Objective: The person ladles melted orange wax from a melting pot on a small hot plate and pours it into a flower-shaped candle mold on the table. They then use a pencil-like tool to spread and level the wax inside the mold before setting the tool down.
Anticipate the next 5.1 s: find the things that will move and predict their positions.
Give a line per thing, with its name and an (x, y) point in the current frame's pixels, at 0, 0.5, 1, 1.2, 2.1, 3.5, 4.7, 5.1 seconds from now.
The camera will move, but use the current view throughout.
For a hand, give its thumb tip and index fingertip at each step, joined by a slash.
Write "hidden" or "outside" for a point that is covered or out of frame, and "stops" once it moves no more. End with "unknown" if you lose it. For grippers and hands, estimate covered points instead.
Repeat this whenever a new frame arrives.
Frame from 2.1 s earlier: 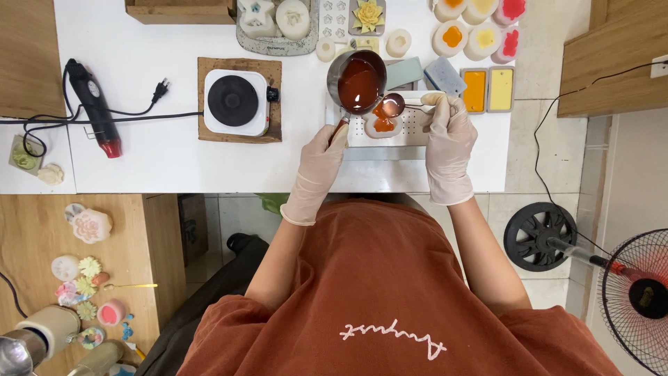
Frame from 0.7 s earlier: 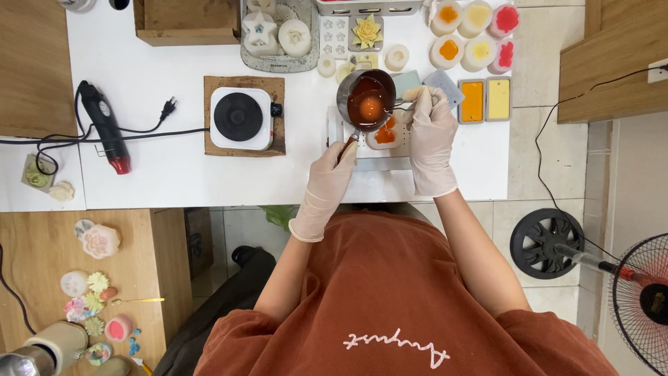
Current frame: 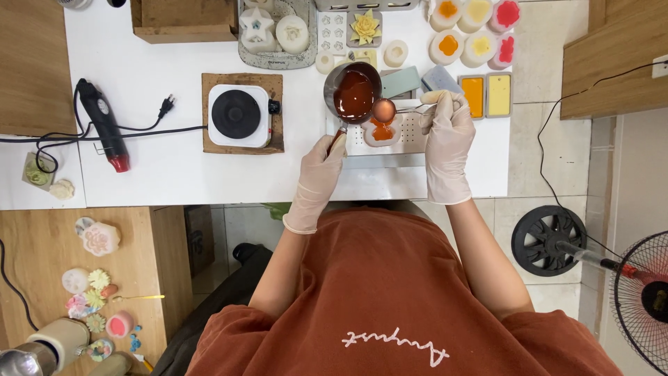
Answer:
small metal ladle: (389, 110) (394, 111) (395, 110) (390, 96) (374, 102) (390, 115) (373, 101) (382, 105)
right hand: (446, 94)/(430, 101) (432, 112)/(424, 112) (440, 113)/(430, 113) (440, 96)/(427, 97) (426, 83)/(412, 90) (413, 136)/(406, 131) (425, 84)/(414, 89) (439, 89)/(425, 96)

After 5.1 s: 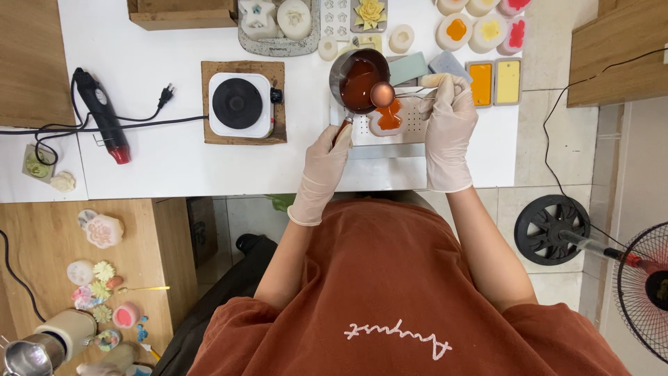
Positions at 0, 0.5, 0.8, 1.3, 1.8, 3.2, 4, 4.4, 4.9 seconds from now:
small metal ladle: (387, 94) (400, 102) (399, 105) (386, 84) (372, 91) (396, 100) (379, 85) (373, 92) (388, 94)
right hand: (447, 77)/(432, 84) (444, 98)/(434, 99) (422, 121)/(411, 117) (433, 78)/(421, 80) (425, 74)/(412, 79) (419, 115)/(410, 113) (413, 81)/(406, 80) (426, 71)/(414, 77) (449, 75)/(433, 83)

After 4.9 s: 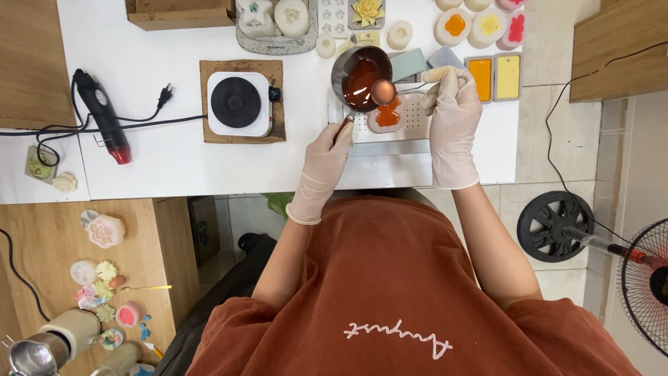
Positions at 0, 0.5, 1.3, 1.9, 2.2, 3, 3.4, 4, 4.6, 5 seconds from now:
small steel melting pot with wooden handle: (361, 79) (358, 78) (360, 80) (365, 83) (362, 82) (357, 81) (356, 81) (362, 82) (305, 97) (289, 110)
small metal ladle: (388, 92) (401, 109) (395, 86) (376, 94) (384, 95) (399, 118) (397, 119) (362, 83) (310, 115) (310, 115)
left hand: (351, 130)/(350, 143) (348, 129)/(346, 146) (349, 131)/(349, 147) (354, 135)/(352, 144) (353, 133)/(352, 142) (347, 133)/(346, 145) (347, 132)/(346, 147) (349, 131)/(350, 151) (295, 140)/(316, 156) (278, 155)/(299, 168)
right hand: (450, 72)/(434, 80) (446, 96)/(435, 101) (445, 78)/(434, 79) (429, 71)/(419, 76) (444, 74)/(430, 81) (431, 123)/(425, 123) (434, 121)/(429, 123) (404, 83)/(393, 79) (377, 188)/(374, 148) (396, 191)/(386, 157)

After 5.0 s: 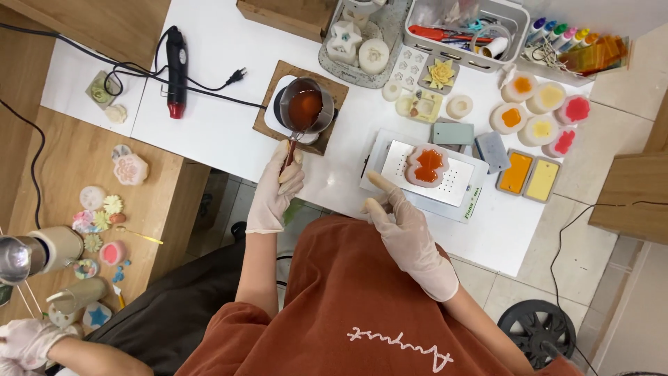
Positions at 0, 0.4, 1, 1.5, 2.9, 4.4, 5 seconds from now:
small steel melting pot with wooden handle: (306, 107) (340, 119) (350, 108) (389, 49) (382, 40) (338, 61) (304, 102)
crumpled white tissue: (506, 78) (506, 78) (506, 78) (511, 54) (409, 53) (455, 82) (520, 89)
left hand: (282, 141)/(295, 158) (302, 154)/(315, 177) (305, 150)/(321, 174) (327, 106)/(342, 134) (366, 96)/(381, 132) (320, 104)/(339, 132) (296, 130)/(316, 147)
right hand: (370, 206)/(371, 175) (374, 183)/(393, 137) (517, 144)/(517, 127) (511, 47)/(528, 42) (404, 92)/(419, 61) (481, 92)/(471, 76) (532, 85)/(530, 78)

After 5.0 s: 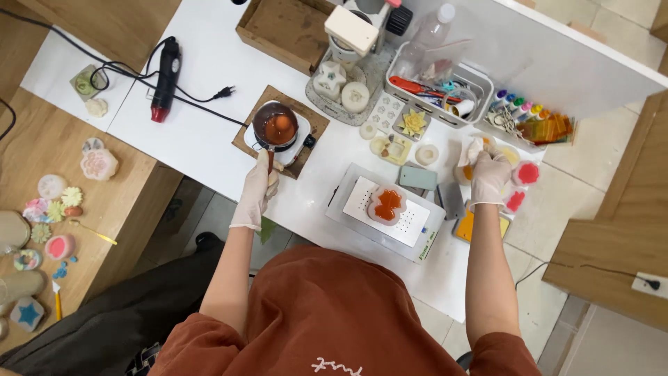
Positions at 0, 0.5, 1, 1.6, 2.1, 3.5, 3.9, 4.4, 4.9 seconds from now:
small steel melting pot with wooden handle: (274, 125) (273, 130) (266, 124) (249, 129) (246, 125) (247, 128) (267, 131) (273, 130) (288, 142)
crumpled white tissue: (473, 149) (444, 160) (432, 140) (442, 144) (347, 127) (318, 128) (341, 119) (477, 162) (481, 148)
left hand: (262, 150)/(279, 170) (264, 153)/(281, 170) (255, 147)/(272, 163) (236, 156)/(254, 176) (233, 153)/(252, 170) (232, 155)/(251, 172) (257, 153)/(270, 171) (262, 156)/(285, 170) (208, 208)/(217, 209)
right hand: (482, 148)/(482, 142) (466, 139)/(476, 132) (491, 147)/(493, 142) (433, 143)/(444, 144) (335, 127)/(339, 121) (307, 127)/(305, 127) (327, 118)/(323, 113) (467, 152)/(469, 151) (464, 132)/(470, 123)

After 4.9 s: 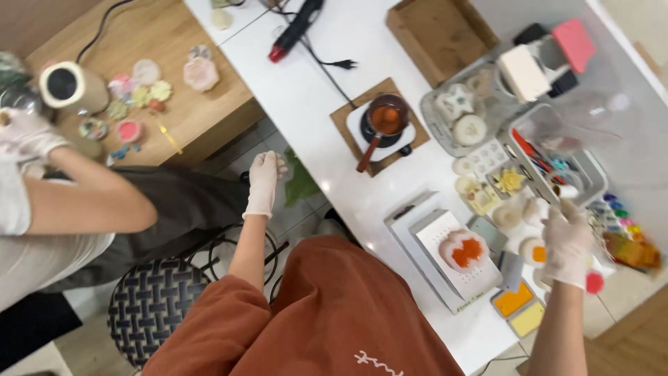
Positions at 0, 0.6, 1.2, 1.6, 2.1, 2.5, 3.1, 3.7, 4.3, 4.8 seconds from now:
yellow pencil-like craft tool: (102, 164) (102, 164) (102, 164) (102, 164) (102, 164) (102, 164) hidden hidden hidden (376, 110)
left hand: (272, 152)/(278, 156) (201, 133)/(179, 127) (300, 198)/(286, 188) (290, 204)/(278, 197) (242, 121)/(236, 110) (188, 136)/(176, 130) (94, 170)/(78, 173) (73, 174)/(49, 176) (81, 132)/(53, 124) (345, 104)/(347, 98)
right hand: (554, 208)/(562, 201) (565, 208)/(573, 198) (525, 270)/(530, 255) (527, 249)/(529, 235) (488, 164)/(489, 156) (459, 152)/(461, 147) (468, 163)/(467, 158) (436, 152)/(436, 145) (408, 140)/(419, 131) (382, 187)/(420, 167)

